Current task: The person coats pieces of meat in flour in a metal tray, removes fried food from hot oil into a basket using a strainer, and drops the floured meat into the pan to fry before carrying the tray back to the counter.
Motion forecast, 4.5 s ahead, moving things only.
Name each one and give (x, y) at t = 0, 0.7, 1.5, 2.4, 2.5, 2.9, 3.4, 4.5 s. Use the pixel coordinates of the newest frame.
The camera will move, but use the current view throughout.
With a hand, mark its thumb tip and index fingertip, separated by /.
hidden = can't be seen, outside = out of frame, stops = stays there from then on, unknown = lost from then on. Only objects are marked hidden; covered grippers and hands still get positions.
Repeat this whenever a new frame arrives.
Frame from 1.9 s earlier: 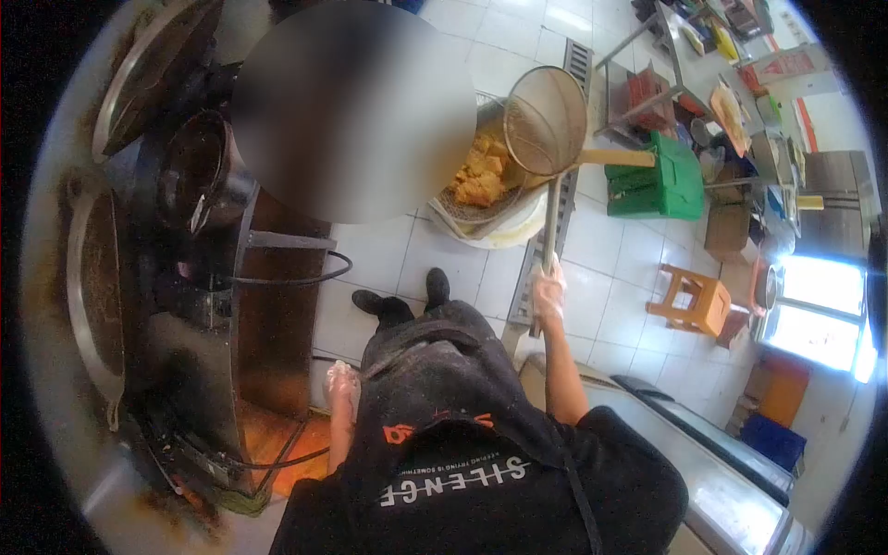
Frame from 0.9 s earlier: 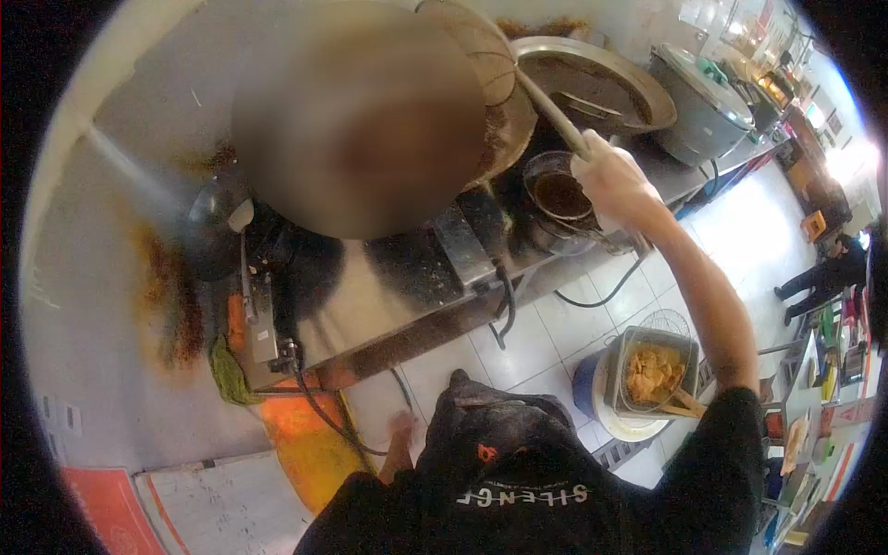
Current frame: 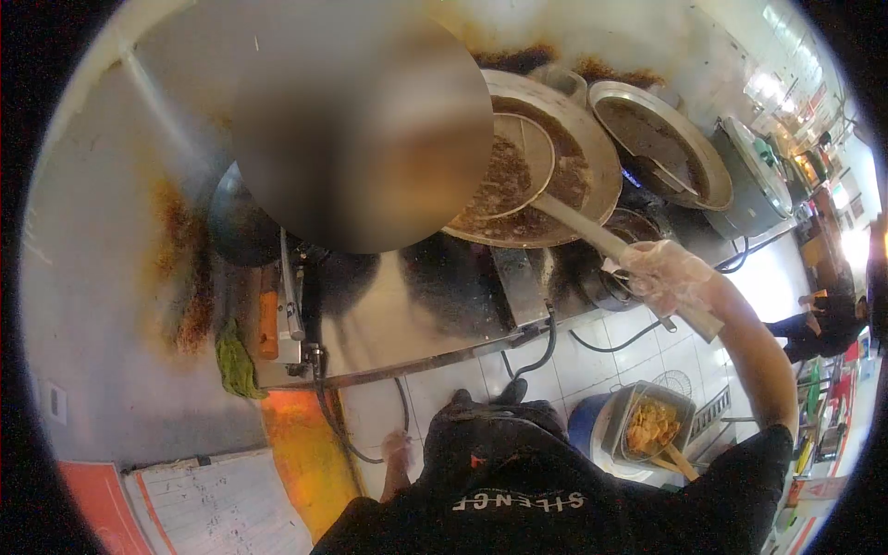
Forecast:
long-handled metal mesh strainer: (513, 173) (505, 178) (507, 141) (613, 80) (616, 36) (640, 189) (576, 128) (738, 444)
batch of golden fried pieces: hidden hidden (490, 129) (565, 59) (571, 10) (569, 148) (534, 104) (720, 433)
left hand: (409, 438)/(404, 438) (414, 438)/(409, 435) (408, 426)/(404, 426) (418, 265)/(414, 270) (425, 268)/(422, 275) (429, 306)/(424, 312) (413, 428)/(407, 435) (537, 437)/(527, 439)
right hand: (625, 257)/(618, 267) (577, 275)/(565, 286) (546, 267)/(553, 286) (603, 245)/(600, 250) (620, 213)/(609, 211) (604, 317)/(601, 331) (612, 313)/(599, 312) (662, 513)/(668, 508)

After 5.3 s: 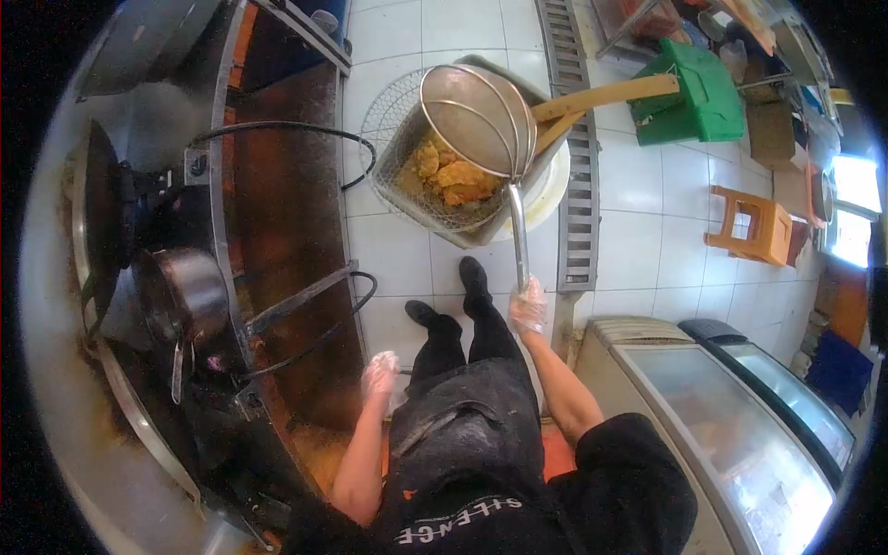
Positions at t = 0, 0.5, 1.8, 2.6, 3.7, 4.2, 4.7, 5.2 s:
long-handled metal mesh strainer: (486, 132) (476, 165) (439, 11) outside stops
left hand: (390, 358)/(391, 359) (442, 301)/(447, 301) (431, 113)/(422, 114) (252, 415)/(257, 404) (325, 163)/(353, 141) outside outside (613, 22)/(621, 29)
right hand: (519, 287)/(525, 276) (467, 288)/(477, 282) (466, 86)/(460, 87) (510, 259)/(517, 256) (603, 109)/(592, 108) (669, 16)/(663, 35) (753, 47)/(746, 48) (809, 64)/(804, 60)

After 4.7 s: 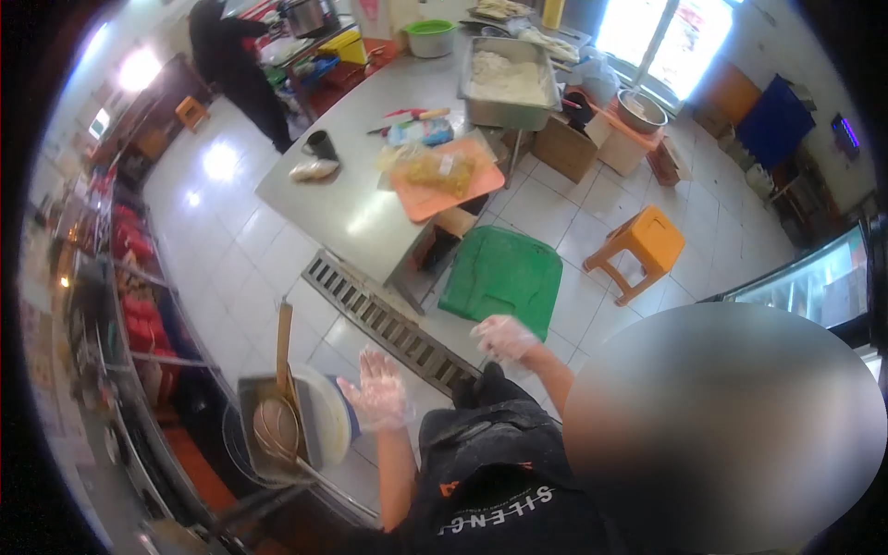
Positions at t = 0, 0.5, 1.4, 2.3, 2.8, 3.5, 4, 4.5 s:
metal tray of flour: (509, 80) (511, 74) (606, 184) outside outside outside stops
left hand: (341, 382)/(364, 356) (402, 427)/(410, 421) (564, 198)/(564, 193) outside outside outside outside outside
right hand: (483, 332)/(480, 340) (519, 92)/(512, 97) (639, 235)/(635, 239) (457, 532)/(457, 531) outside outside outside outside

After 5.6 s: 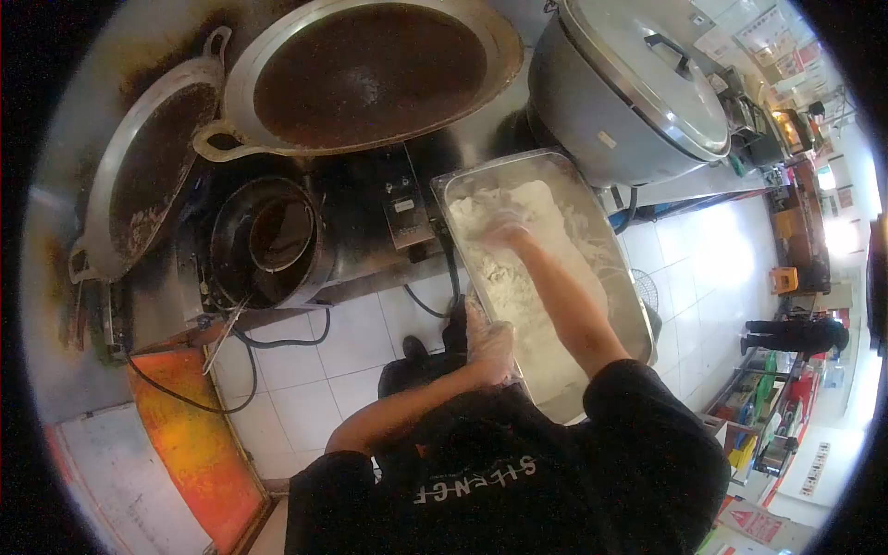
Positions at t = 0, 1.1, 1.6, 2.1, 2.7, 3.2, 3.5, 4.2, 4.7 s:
handful of floured meat pieces: hidden hidden hidden (572, 148) (348, 93) (355, 120) stops
left hand: (499, 318)/(494, 300) (512, 322)/(495, 296) (510, 321)/(499, 298) (498, 312)/(502, 321) (503, 306)/(502, 324) (496, 297)/(501, 295) (508, 314)/(502, 301) (500, 319)/(506, 319) (502, 313)/(495, 293)
right hand: (476, 231)/(485, 197) (547, 228)/(544, 207) (563, 228)/(554, 191) (583, 149)/(570, 139) (335, 122)/(317, 110) (488, 74)/(473, 68) (533, 229)/(527, 204) (473, 283)/(476, 266) (501, 238)/(505, 219)

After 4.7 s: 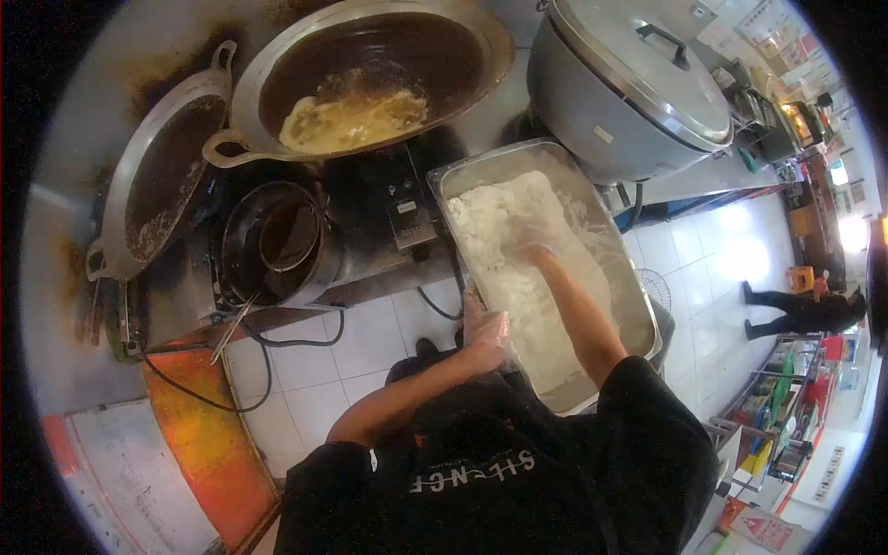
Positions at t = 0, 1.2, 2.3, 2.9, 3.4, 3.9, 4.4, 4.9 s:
handful of floured meat pieces: hidden hidden hidden hidden hidden (555, 194) (361, 100) (372, 125)
right hand: (505, 237)/(509, 219) (462, 216)/(453, 204) (522, 217)/(526, 202) (522, 224)/(530, 198) (549, 222)/(537, 210) (572, 203)/(550, 178) (374, 104)/(355, 91) (492, 107)/(491, 100)

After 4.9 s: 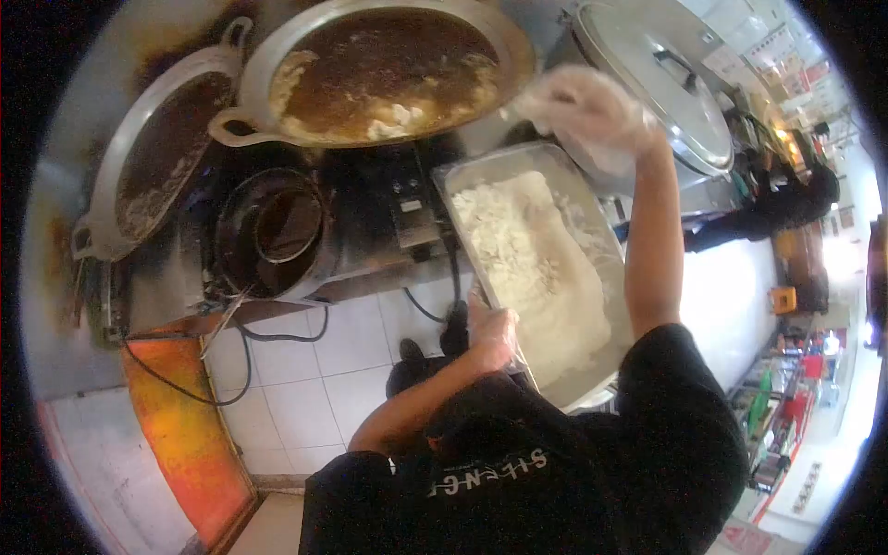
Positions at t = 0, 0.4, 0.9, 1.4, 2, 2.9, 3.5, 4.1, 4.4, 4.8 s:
left hand: (519, 310)/(499, 281) (505, 307)/(497, 288) (513, 310)/(494, 286) (513, 310)/(488, 283) (513, 308)/(489, 279) (502, 337)/(495, 321) (500, 336)/(494, 325) (498, 335)/(493, 328) (500, 331)/(497, 326) (505, 315)/(500, 311)
right hand: (528, 116)/(523, 108) (498, 269)/(495, 244) (485, 216)/(483, 201) (473, 224)/(453, 204) (534, 209)/(535, 198) (403, 287)/(406, 285) (413, 292)/(415, 285) (411, 293)/(415, 286) (409, 294)/(414, 287) (496, 219)/(497, 201)

